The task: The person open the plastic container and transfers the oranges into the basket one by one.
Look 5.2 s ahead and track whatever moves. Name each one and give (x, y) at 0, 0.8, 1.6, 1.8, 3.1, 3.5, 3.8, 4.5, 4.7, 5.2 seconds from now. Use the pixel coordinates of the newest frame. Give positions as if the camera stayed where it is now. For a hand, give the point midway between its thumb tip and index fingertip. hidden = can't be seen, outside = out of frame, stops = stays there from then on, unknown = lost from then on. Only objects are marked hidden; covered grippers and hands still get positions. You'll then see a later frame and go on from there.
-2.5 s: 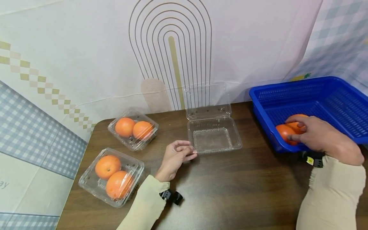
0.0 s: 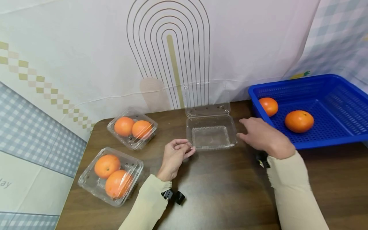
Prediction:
empty clear plastic container: (210, 123) (202, 120) (198, 119) (196, 119) (187, 115) (184, 114) (182, 114) (180, 113) stops
clear plastic container of oranges: (112, 176) (112, 176) (111, 176) (111, 176) (140, 193) (154, 199) (170, 201) (184, 201) stops
orange: (119, 184) (119, 184) (119, 184) (120, 184) (150, 200) (166, 205) (183, 207) (197, 206) stops
left hand: (191, 143) (175, 147) (125, 169) (123, 168) (155, 185) (171, 190) (186, 194) (196, 193) (180, 175) (141, 133)
right hand: (238, 127) (223, 127) (218, 124) (216, 123) (206, 122) (204, 119) (202, 116) (199, 115) stops

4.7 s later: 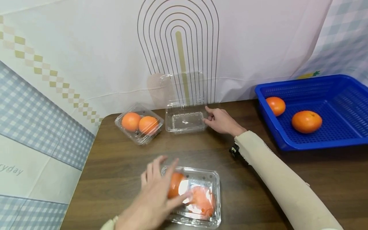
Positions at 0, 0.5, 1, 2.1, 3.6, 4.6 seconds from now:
empty clear plastic container: (186, 111) (184, 110) (181, 110) (165, 111) (142, 114) (142, 115)
clear plastic container of oranges: (139, 124) (140, 124) (133, 130) (125, 166) (130, 182) (131, 170)
left hand: (185, 171) (147, 129) (141, 135) (136, 173) (144, 191) (145, 177)
right hand: (205, 113) (203, 113) (201, 112) (183, 114) (163, 113) (184, 211)

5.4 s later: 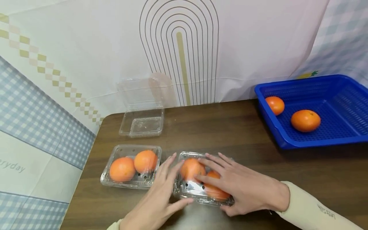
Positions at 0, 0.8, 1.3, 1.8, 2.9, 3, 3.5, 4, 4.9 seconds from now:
clear plastic container of oranges: (204, 178) (215, 151) (216, 139) (217, 131) (214, 131) (213, 131) (212, 133) (213, 132) (214, 125)
orange: (217, 185) (228, 154) (228, 141) (228, 134) (225, 134) stops
left hand: (190, 178) (207, 154) (208, 142) (208, 134) (202, 135) (201, 134) (198, 135) (195, 136) (195, 143)
right hand: (209, 192) (226, 156) (226, 143) (226, 134) (228, 133) (228, 133) (227, 133) (228, 132) (230, 102)

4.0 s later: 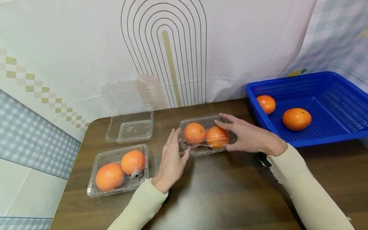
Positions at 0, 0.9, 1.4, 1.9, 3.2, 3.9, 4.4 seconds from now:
clear plastic container of oranges: (205, 135) (205, 128) stops
right hand: (220, 134) (221, 103) (217, 102) (217, 123) (215, 133) (213, 135) (213, 137)

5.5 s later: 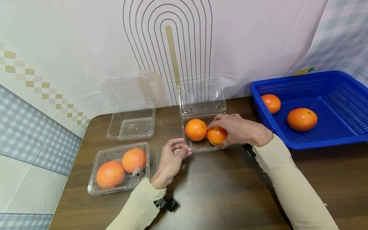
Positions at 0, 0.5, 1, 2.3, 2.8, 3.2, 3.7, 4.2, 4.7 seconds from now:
orange: (218, 135) (218, 134) (217, 134) (219, 131) (220, 130) (221, 129) (222, 128) (225, 126) (227, 124)
right hand: (216, 138) (214, 138) (215, 138) (217, 134) (217, 132) (218, 131) (219, 130) (221, 129) (223, 127)

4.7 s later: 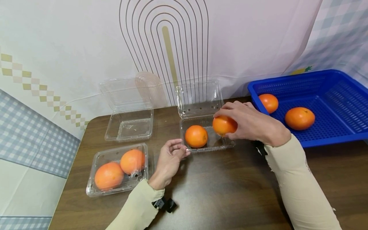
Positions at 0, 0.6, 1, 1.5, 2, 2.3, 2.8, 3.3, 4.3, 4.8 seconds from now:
orange: (225, 125) (226, 125) (226, 125) (227, 124) (228, 124) (229, 123) (233, 122) (237, 122) (244, 121) (248, 121)
right hand: (221, 127) (221, 127) (222, 127) (223, 127) (224, 126) (225, 126) (229, 124) (231, 124) (240, 123) (243, 123)

